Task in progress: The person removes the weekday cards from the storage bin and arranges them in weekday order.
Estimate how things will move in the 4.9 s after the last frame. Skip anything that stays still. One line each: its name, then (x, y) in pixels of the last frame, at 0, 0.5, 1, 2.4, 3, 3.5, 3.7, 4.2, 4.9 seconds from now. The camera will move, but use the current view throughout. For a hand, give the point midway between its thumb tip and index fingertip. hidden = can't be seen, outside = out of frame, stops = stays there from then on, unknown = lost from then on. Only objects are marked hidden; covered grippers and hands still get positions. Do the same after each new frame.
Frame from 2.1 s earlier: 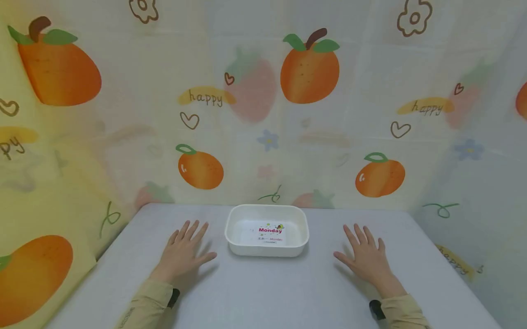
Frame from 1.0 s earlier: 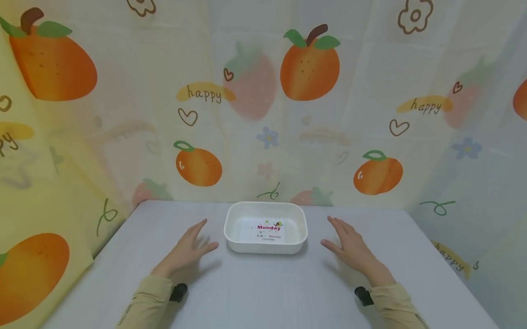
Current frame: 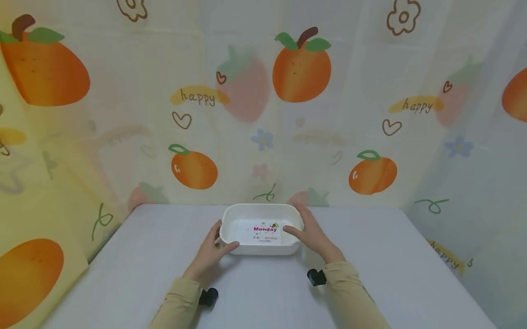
Monday flash card: (265, 233) (265, 233) (265, 233) (266, 233) (266, 232) (267, 230) (267, 229) (265, 224) (286, 214)
right hand: (283, 215) (273, 211) (266, 215) (267, 229) (268, 231) (268, 228) (267, 227) (271, 216) (294, 206)

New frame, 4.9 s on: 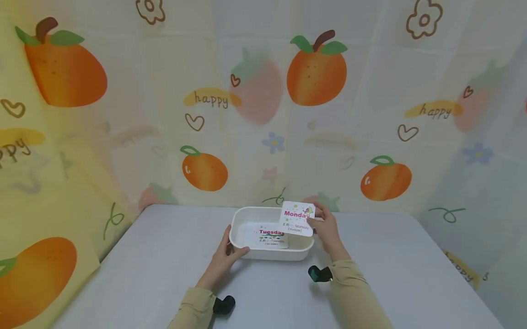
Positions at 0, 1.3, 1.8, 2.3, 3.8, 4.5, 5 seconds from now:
Monday flash card: (297, 218) (326, 237) stops
right hand: (305, 210) (332, 229) (331, 229) (332, 230) (326, 212) (290, 206) (275, 220)

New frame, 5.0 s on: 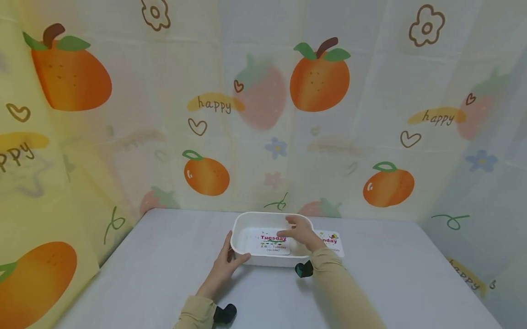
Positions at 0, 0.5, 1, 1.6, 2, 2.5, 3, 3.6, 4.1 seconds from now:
Tuesday flash card: (273, 241) (273, 241) (273, 241) (274, 242) (275, 241) (276, 237) (276, 235) (285, 234) (312, 232)
right hand: (277, 225) (277, 233) (277, 237) (278, 240) (279, 239) (280, 233) (279, 226) (290, 223) (318, 222)

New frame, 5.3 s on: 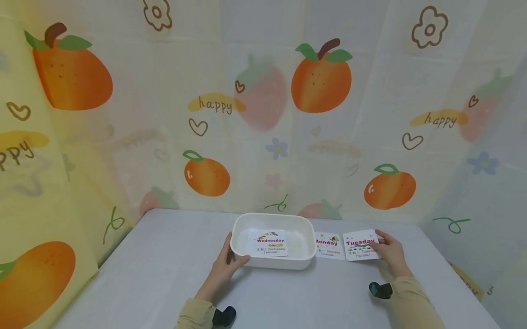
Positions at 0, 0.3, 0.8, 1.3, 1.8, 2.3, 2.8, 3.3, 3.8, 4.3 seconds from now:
right hand: (368, 235) (366, 236) (364, 237) (364, 240) (364, 242) (364, 241) (359, 234) (340, 217) (306, 217) (284, 225)

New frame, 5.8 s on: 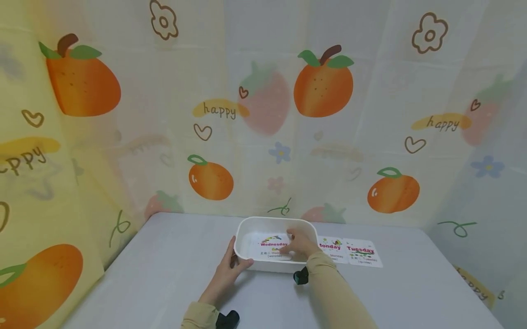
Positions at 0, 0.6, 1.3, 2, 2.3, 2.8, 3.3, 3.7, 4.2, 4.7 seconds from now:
Wednesday flash card: (274, 247) (274, 247) (275, 249) (274, 246) (273, 243) (272, 240) (279, 232) (296, 222) (338, 229) (363, 241)
right hand: (278, 240) (278, 242) (278, 246) (277, 240) (277, 236) (276, 230) (283, 220) (304, 212) (345, 221) (374, 235)

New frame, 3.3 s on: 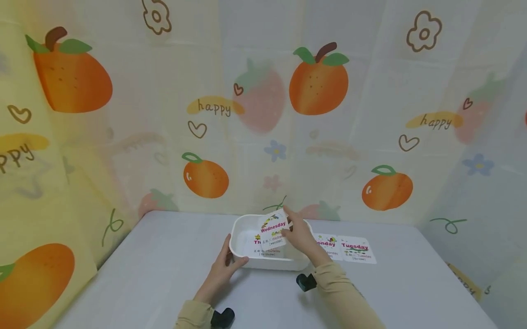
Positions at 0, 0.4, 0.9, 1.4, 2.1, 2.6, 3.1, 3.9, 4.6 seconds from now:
Wednesday flash card: (274, 230) (291, 220) (332, 227) (358, 239) (384, 246) (390, 249) (388, 248) (387, 252) (387, 253)
right hand: (279, 218) (299, 210) (340, 218) (368, 233) (395, 240) (400, 241) (399, 241) (396, 250) (395, 248)

